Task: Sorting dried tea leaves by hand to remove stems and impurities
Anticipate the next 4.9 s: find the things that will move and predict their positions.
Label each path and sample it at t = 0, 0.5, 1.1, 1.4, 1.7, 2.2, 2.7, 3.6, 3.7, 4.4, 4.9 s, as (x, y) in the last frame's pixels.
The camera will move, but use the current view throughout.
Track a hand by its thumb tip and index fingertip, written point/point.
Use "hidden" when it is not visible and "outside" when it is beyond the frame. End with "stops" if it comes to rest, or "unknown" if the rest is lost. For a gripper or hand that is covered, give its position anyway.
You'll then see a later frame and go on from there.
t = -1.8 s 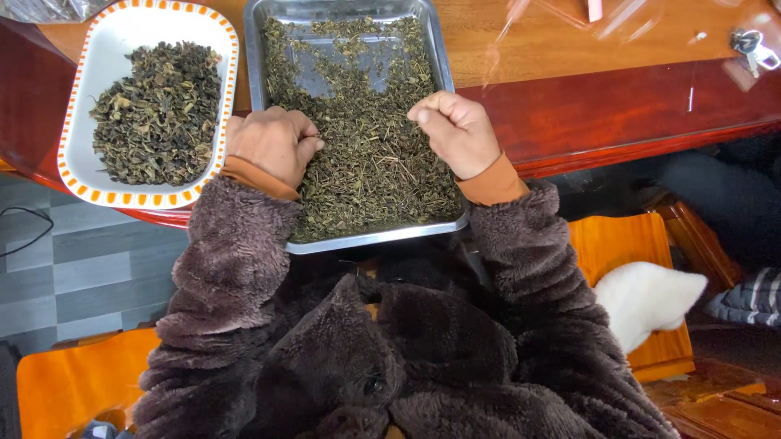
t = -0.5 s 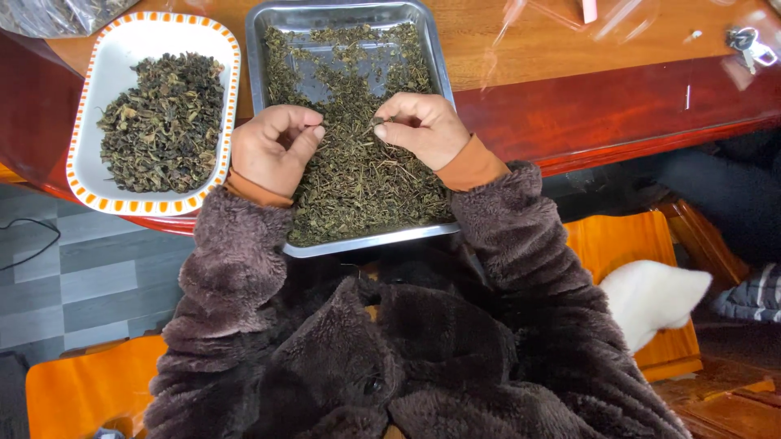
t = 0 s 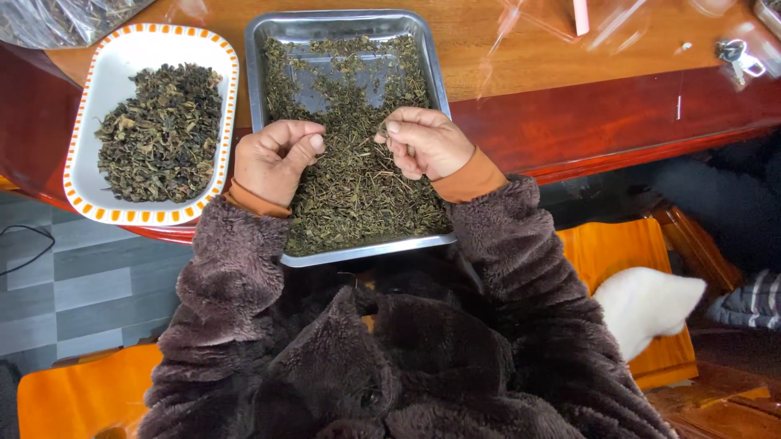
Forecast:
small bunch of dried tea leaf bits: (383, 130) (406, 154) (413, 159) hidden hidden hidden (361, 133) (388, 135) (388, 135) hidden hidden
left hand: (323, 135)/(325, 129) (305, 130)/(309, 123) (305, 140)/(311, 127) (307, 141)/(313, 129) (299, 145)/(297, 124) (285, 125)/(282, 110) (290, 125)/(291, 111) (316, 149)/(318, 134) (315, 146)/(313, 139) (295, 110)/(301, 119) (303, 124)/(307, 115)
right hand: (390, 125)/(384, 134) (403, 106)/(381, 132) (397, 113)/(372, 126) (394, 138)/(373, 127) (395, 114)/(387, 125) (322, 138)/(319, 132) (364, 130)/(360, 137) (389, 118)/(389, 133) (390, 118)/(391, 135) (395, 109)/(407, 139) (392, 116)/(396, 144)

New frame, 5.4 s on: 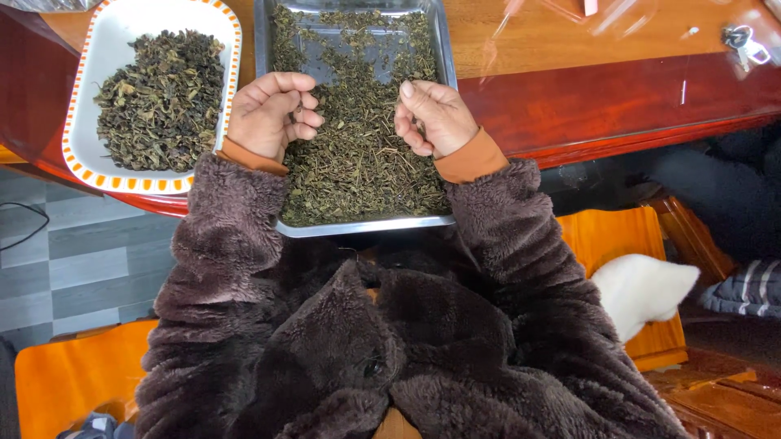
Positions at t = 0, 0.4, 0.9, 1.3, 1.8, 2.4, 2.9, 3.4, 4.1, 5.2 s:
small bunch of dried tea leaf bits: hidden hidden hidden hidden (394, 106) (429, 134) hidden hidden hidden hidden
left hand: (299, 94)/(312, 83) (329, 106)/(334, 100) (335, 123)/(327, 121) (332, 123)/(330, 116) (335, 107)/(334, 118) (321, 96)/(324, 113) (330, 109)/(331, 114) (333, 109)/(335, 103) (340, 118)/(342, 115) (339, 118)/(341, 116)
right hand: (403, 85)/(403, 116) (401, 94)/(394, 99) (388, 103)/(384, 110) (361, 119)/(353, 119) (398, 85)/(394, 110) (417, 100)/(416, 106) (429, 99)/(417, 99) (387, 130)/(380, 136) (412, 80)/(406, 72) (387, 138)/(386, 130)

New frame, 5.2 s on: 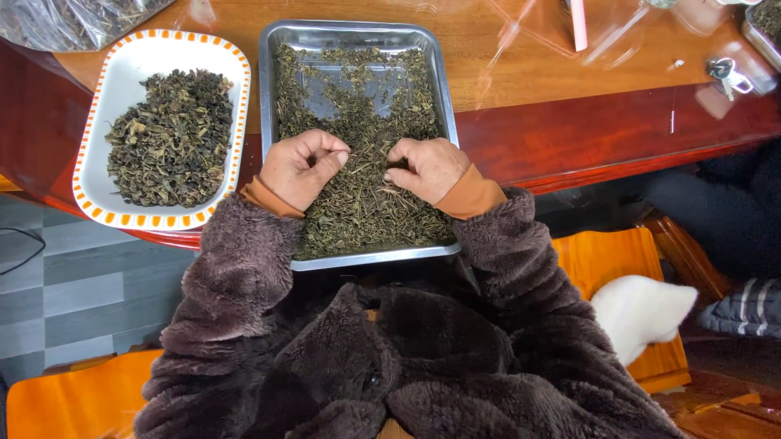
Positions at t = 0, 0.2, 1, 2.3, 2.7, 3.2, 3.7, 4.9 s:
small bunch of dried tea leaf bits: hidden hidden hidden hidden hidden (401, 161) (408, 167) (429, 163)
right hand: (392, 170)/(391, 161) (393, 174)/(394, 171) (399, 161)/(396, 162) (398, 183)/(394, 181) (399, 166)/(398, 170) (409, 154)/(403, 162) (410, 150)/(405, 165) (431, 154)/(429, 164)

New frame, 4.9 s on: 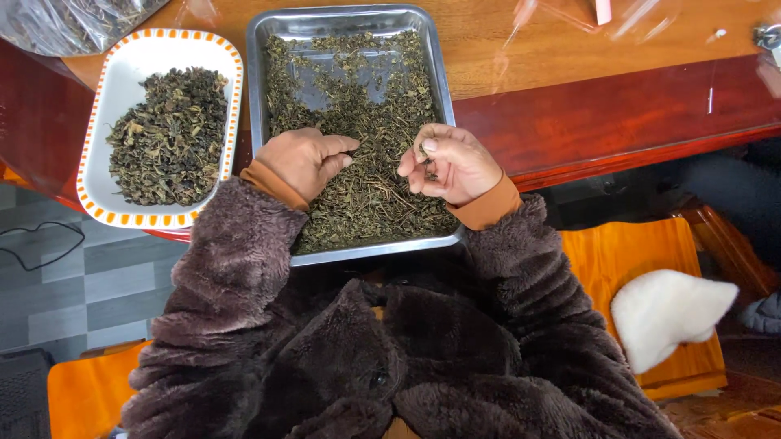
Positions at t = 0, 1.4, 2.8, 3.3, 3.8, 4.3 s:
small bunch of dried tea leaf bits: (422, 156) hidden hidden hidden (346, 131) (356, 125)
left hand: (343, 151)/(354, 149) (317, 134)/(320, 135) (301, 118)/(305, 110) (293, 121)/(300, 113) (294, 120)/(302, 114) (305, 129)/(304, 118)
right hand: (423, 147)/(422, 157) (381, 161)/(378, 157) (334, 137)/(329, 141) (334, 143)/(333, 152) (350, 122)/(346, 136) (355, 113)/(355, 130)

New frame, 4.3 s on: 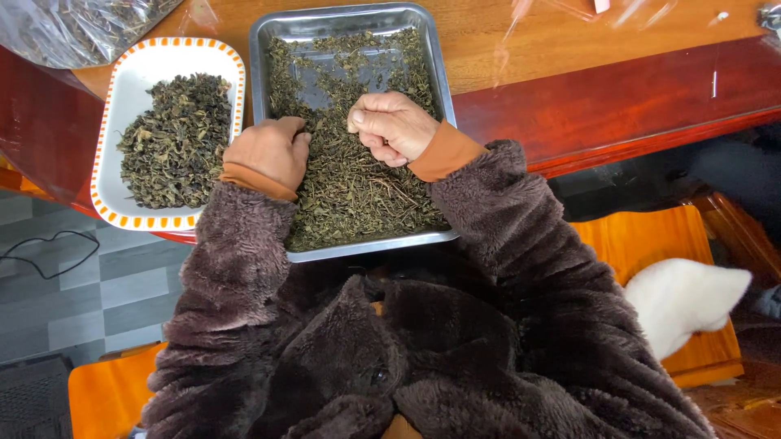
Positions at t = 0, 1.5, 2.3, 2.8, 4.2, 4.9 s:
left hand: (304, 132)/(303, 121) (325, 156)/(330, 132) (333, 146)/(340, 134) (335, 152)/(339, 146) stops
right hand: (352, 114)/(352, 130) (351, 135)/(356, 141) (352, 148)/(345, 143) (353, 157)/(350, 150) (352, 162)/(349, 157) (366, 122)/(355, 129)

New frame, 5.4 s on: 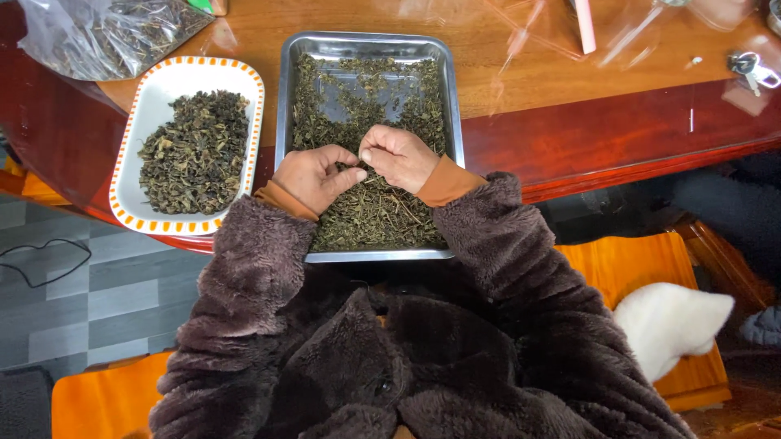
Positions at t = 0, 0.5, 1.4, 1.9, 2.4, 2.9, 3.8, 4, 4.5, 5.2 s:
left hand: (357, 173)/(356, 165) (349, 169)/(349, 170) (347, 176)/(350, 166) (347, 173)/(347, 165) (344, 160)/(347, 155) (347, 155)/(350, 152) (345, 146)/(343, 154) (342, 145)/(340, 151) (336, 138)/(335, 145) (336, 139)/(333, 148)
right hand: (365, 153)/(363, 159) (359, 166)/(360, 171) (362, 163)/(371, 140) (373, 149)/(372, 158) (376, 143)/(368, 136) (375, 144)/(369, 140) (375, 169)/(372, 171) (384, 140)/(382, 148) (406, 116)/(404, 122) (387, 133)/(387, 146)

